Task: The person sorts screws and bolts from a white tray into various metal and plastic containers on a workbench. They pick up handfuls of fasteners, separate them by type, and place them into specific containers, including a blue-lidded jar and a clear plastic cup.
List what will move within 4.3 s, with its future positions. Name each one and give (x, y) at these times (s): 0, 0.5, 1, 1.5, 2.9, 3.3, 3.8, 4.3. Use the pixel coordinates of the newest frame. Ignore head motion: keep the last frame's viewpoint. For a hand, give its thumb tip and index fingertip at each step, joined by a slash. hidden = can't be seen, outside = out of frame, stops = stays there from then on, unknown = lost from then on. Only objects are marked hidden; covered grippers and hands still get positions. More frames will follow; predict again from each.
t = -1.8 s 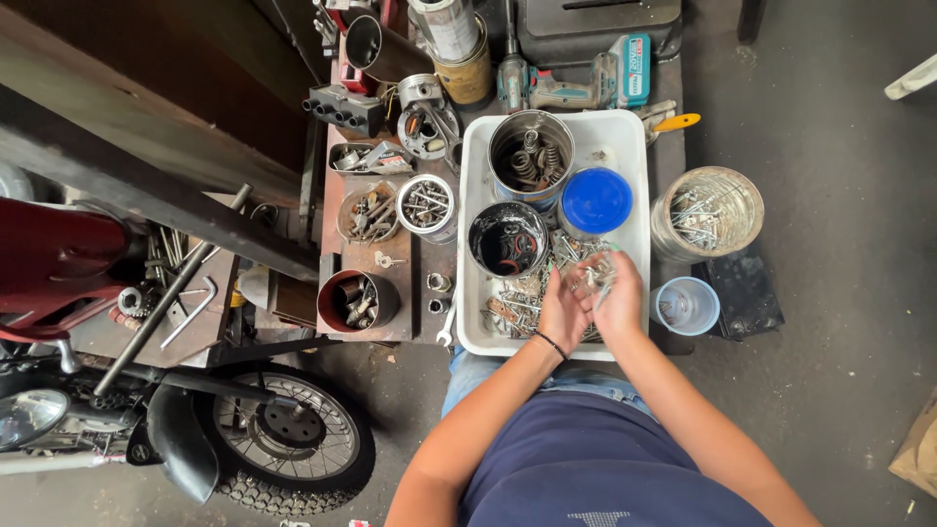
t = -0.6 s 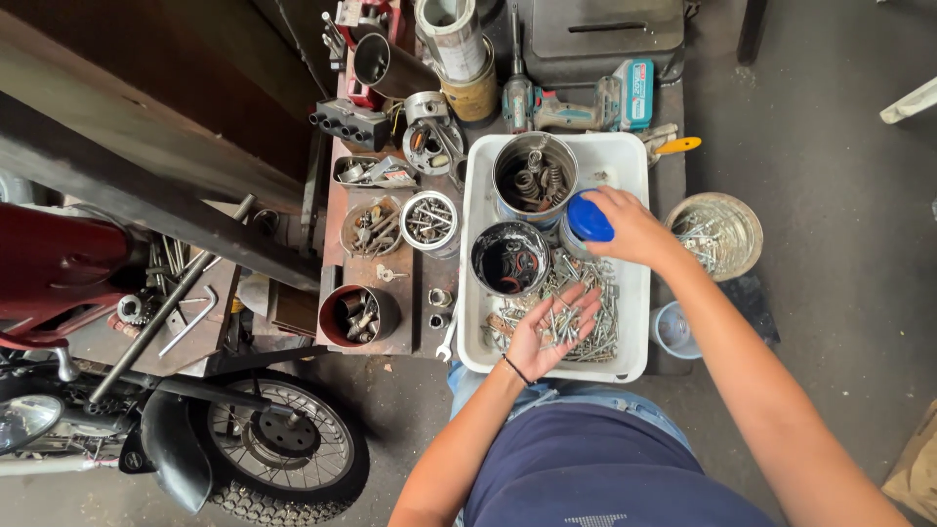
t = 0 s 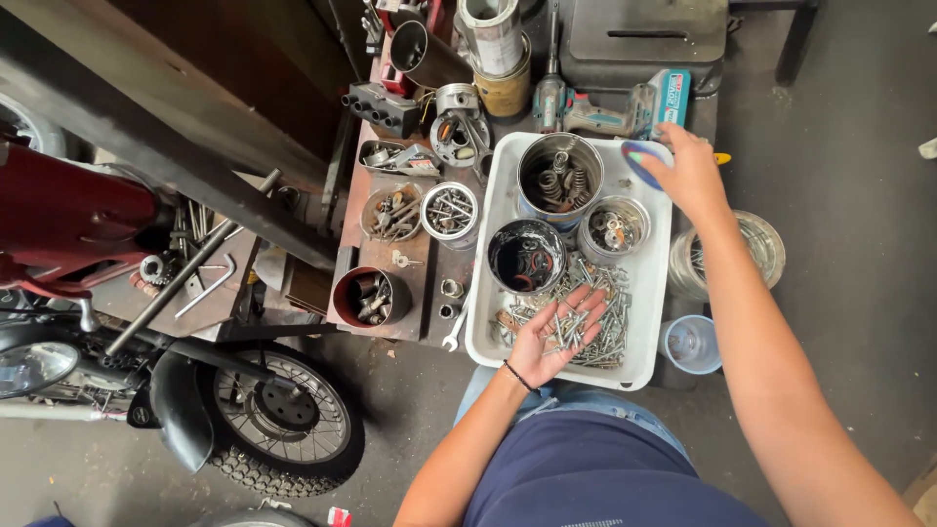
round blue plastic lid: (644, 162) (620, 179) stops
handful of silver screws and bolts: (565, 329) (556, 325) (483, 314) (463, 301) (554, 308) stops
left hand: (555, 300)/(586, 288) (547, 295)/(573, 294) (471, 287)/(504, 275) (452, 270)/(486, 259) (552, 279)/(589, 279) (548, 276)/(587, 276) (551, 277)/(591, 277) (552, 279)/(593, 281)
right hand: (640, 160)/(657, 129) (550, 299)/(549, 289) (416, 205)/(412, 195) (446, 231)/(436, 223) (585, 307)/(583, 285) (590, 298)/(590, 291) (609, 299)/(609, 294) (765, 271)/(790, 244)

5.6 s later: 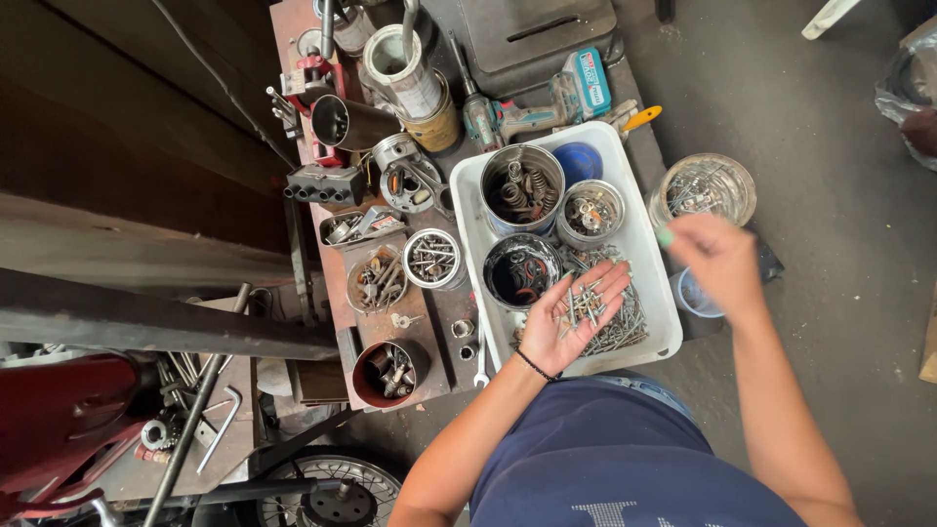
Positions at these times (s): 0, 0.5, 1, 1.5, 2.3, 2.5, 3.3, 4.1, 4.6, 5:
handful of silver screws and bolts: (583, 305) (582, 308) (580, 314) (578, 311) (566, 314) (574, 308) (565, 306) (583, 303) (605, 315) (607, 307)
left hand: (572, 276)/(611, 265) (572, 277)/(603, 269) (575, 280)/(613, 266) (571, 280)/(609, 266) (570, 260)/(595, 259) (566, 275)/(599, 258) (563, 279)/(589, 272) (571, 277)/(592, 261) (583, 285)/(616, 255) (585, 276)/(613, 243)
right hand: (668, 237)/(666, 229) (605, 289)/(597, 287) (672, 263)/(662, 263) (676, 245)/(673, 228) (573, 324)/(562, 315) (661, 235)/(667, 221) (554, 330)/(555, 319) (597, 294)/(599, 285) (740, 185)/(747, 171) (637, 300)/(640, 281)

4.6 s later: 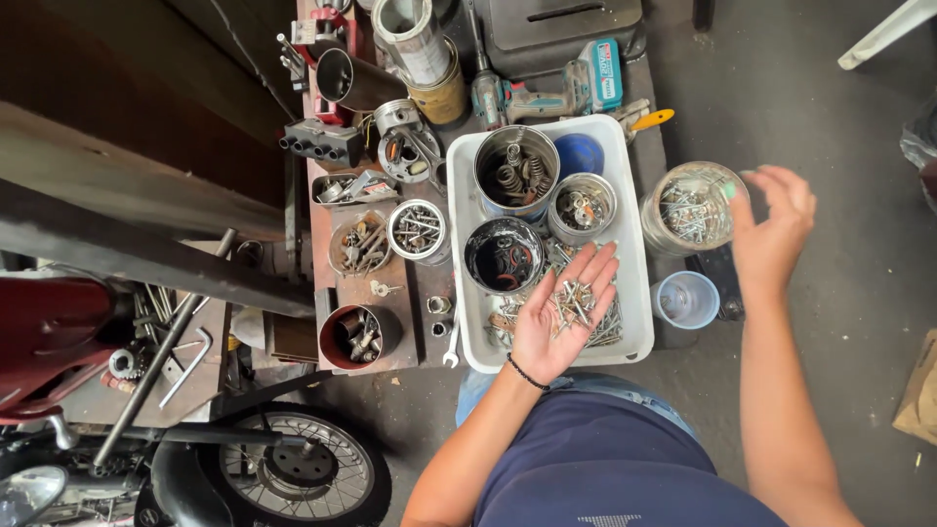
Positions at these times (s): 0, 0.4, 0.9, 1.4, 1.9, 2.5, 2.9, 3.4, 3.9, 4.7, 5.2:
handful of silver screws and bolts: (572, 303) (576, 296) (575, 297) (574, 301) (569, 304) (552, 297) (552, 296) (549, 294) (537, 291) (546, 295) (548, 295)
left hand: (555, 269)/(593, 245) (559, 262)/(593, 232) (564, 264)/(593, 236) (564, 266)/(594, 240) (557, 269)/(589, 241) (537, 264)/(570, 236) (536, 261)/(569, 233) (536, 261)/(568, 232) (518, 261)/(546, 228) (527, 263)/(560, 232) (531, 262)/(560, 228)
right hand: (733, 194)/(741, 179) (606, 293)/(611, 272) (593, 298)/(588, 271) (617, 286)/(611, 273) (630, 223)/(646, 201) (636, 212)/(648, 183) (644, 205)/(652, 192) (663, 198)/(666, 184) (629, 210)/(629, 195) (609, 227)/(605, 211) (574, 306)/(569, 296)

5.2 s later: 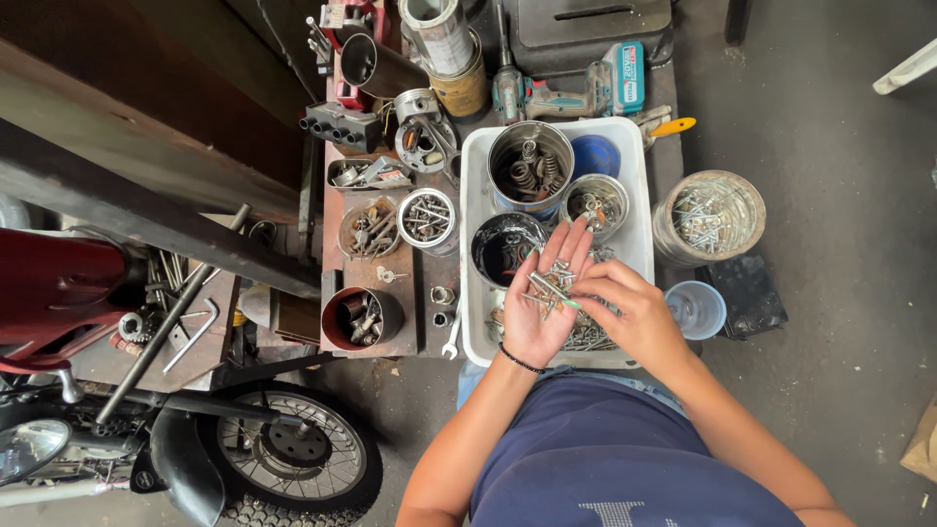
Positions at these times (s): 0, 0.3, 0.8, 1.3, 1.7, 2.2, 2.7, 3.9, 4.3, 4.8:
handful of silver screws and bolts: (549, 288) (549, 290) (546, 291) (559, 291) (567, 293) (573, 296) (566, 292) stops
left hand: (535, 253)/(566, 222) (534, 255)/(563, 225) (531, 255)/(565, 227) (542, 252)/(590, 230) (548, 254)/(596, 232) (561, 256)/(610, 233) (551, 257)/(583, 226) (551, 256)/(588, 227) stops
right hand: (574, 300)/(569, 289) (577, 296)/(569, 290) (631, 275)/(620, 263) (861, 265)/(899, 235) (730, 265)/(743, 246) (584, 310)/(570, 298) (565, 302)/(542, 278) (708, 262)/(722, 255) (729, 304)/(726, 300) (722, 283)/(718, 286)

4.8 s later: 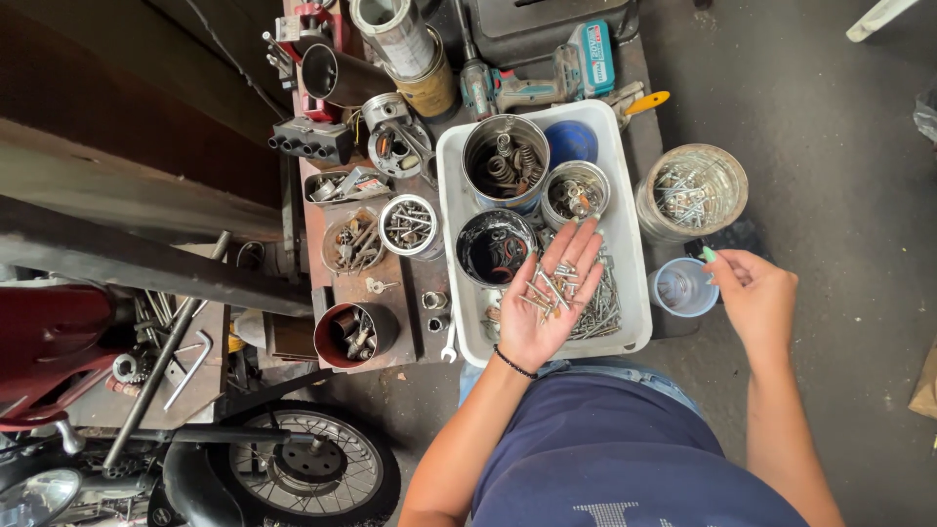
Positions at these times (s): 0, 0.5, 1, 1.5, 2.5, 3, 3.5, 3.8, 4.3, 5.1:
handful of silver screws and bolts: (552, 288) (563, 286) (566, 290) (567, 289) (561, 292) (558, 292) (563, 293) (562, 287) (564, 287) (569, 273)
left hand: (534, 254)/(572, 223) (543, 251)/(577, 217) (542, 253)/(578, 218) (548, 254)/(583, 219) (545, 251)/(577, 217) (541, 250)/(573, 221) (543, 258)/(580, 223) (544, 250)/(579, 215) (543, 249)/(577, 212) (550, 237)/(585, 202)
right hand: (712, 257)/(709, 260) (579, 308)/(572, 294) (730, 215)/(727, 208) (667, 228)/(660, 213) (572, 276)/(573, 239) (572, 283)/(567, 241) (651, 229)/(651, 233) (721, 276)/(715, 251) (589, 305)/(584, 285) (825, 292)/(868, 250)

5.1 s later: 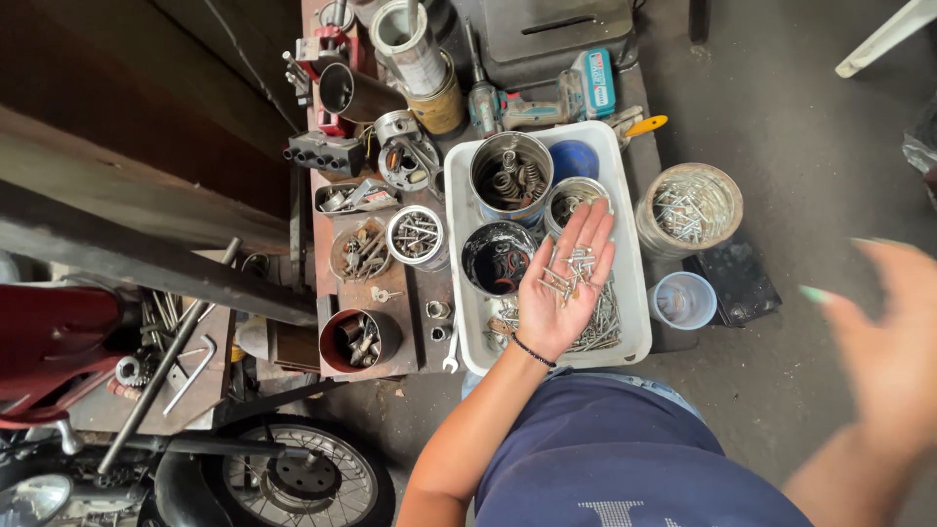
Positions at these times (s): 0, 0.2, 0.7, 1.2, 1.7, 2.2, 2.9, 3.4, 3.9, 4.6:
handful of silver screws and bolts: (570, 274) (581, 266) (574, 271) (583, 269) (584, 276) (580, 274) (631, 217) (687, 221) hidden hidden
left hand: (552, 238)/(586, 206) (564, 230)/(600, 197) (552, 235)/(590, 198) (563, 239)/(600, 207) (564, 240)/(603, 207) (563, 234)/(604, 203) (624, 189)/(629, 204) (688, 156)/(689, 195) (738, 156)/(738, 172) (560, 347)/(563, 317)
right hand: (816, 296)/(855, 256) (643, 307)/(640, 284) (595, 293)/(591, 280) (572, 309)/(550, 294) (652, 284)/(670, 262) (889, 337)/(935, 308) (807, 291)/(840, 269) (827, 334)/(853, 321) (683, 304)/(688, 282) (678, 298)/(676, 281)

